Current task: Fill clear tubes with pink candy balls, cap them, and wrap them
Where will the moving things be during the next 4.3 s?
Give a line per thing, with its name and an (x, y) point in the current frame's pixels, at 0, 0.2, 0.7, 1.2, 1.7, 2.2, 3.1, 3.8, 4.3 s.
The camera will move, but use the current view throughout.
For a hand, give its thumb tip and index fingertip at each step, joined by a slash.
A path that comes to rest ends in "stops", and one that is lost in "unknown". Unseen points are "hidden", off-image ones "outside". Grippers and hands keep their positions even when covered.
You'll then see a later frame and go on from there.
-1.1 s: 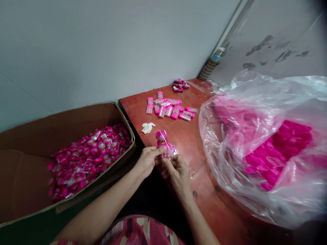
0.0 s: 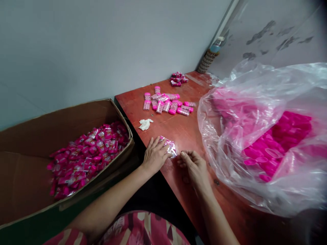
pink printed wrapper sleeve: (168, 146) (169, 144) (165, 140) (158, 137) (153, 136) (161, 139) (166, 142) (162, 140) (159, 143)
clear candy tube with pink cap: (187, 109) (187, 109) (187, 109) (186, 107) (174, 140) (167, 154) (170, 157) (166, 154) (164, 155)
left hand: (173, 154)/(174, 145) (171, 152)/(175, 147) (166, 146)/(166, 152) (161, 140)/(158, 147) (152, 134)/(152, 135) (162, 138)/(164, 142) (173, 149)/(172, 158) (168, 148)/(167, 154) (166, 149)/(166, 156)
right hand: (183, 152)/(182, 154) (181, 150)/(181, 149) (169, 142)/(171, 140) (181, 112)/(180, 108) (174, 138)/(172, 144) (169, 154)/(166, 158) (173, 155)/(168, 160) (169, 160)/(168, 156) (170, 161)/(171, 154)

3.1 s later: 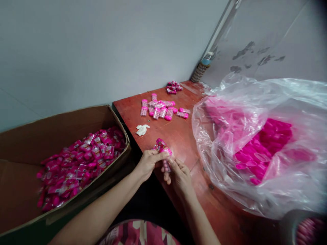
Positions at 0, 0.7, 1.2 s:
left hand: (168, 153)/(168, 162) (164, 153)/(163, 159) (162, 154)/(162, 161)
right hand: (168, 160)/(164, 165) (165, 164)/(164, 160) (166, 165)/(167, 159)

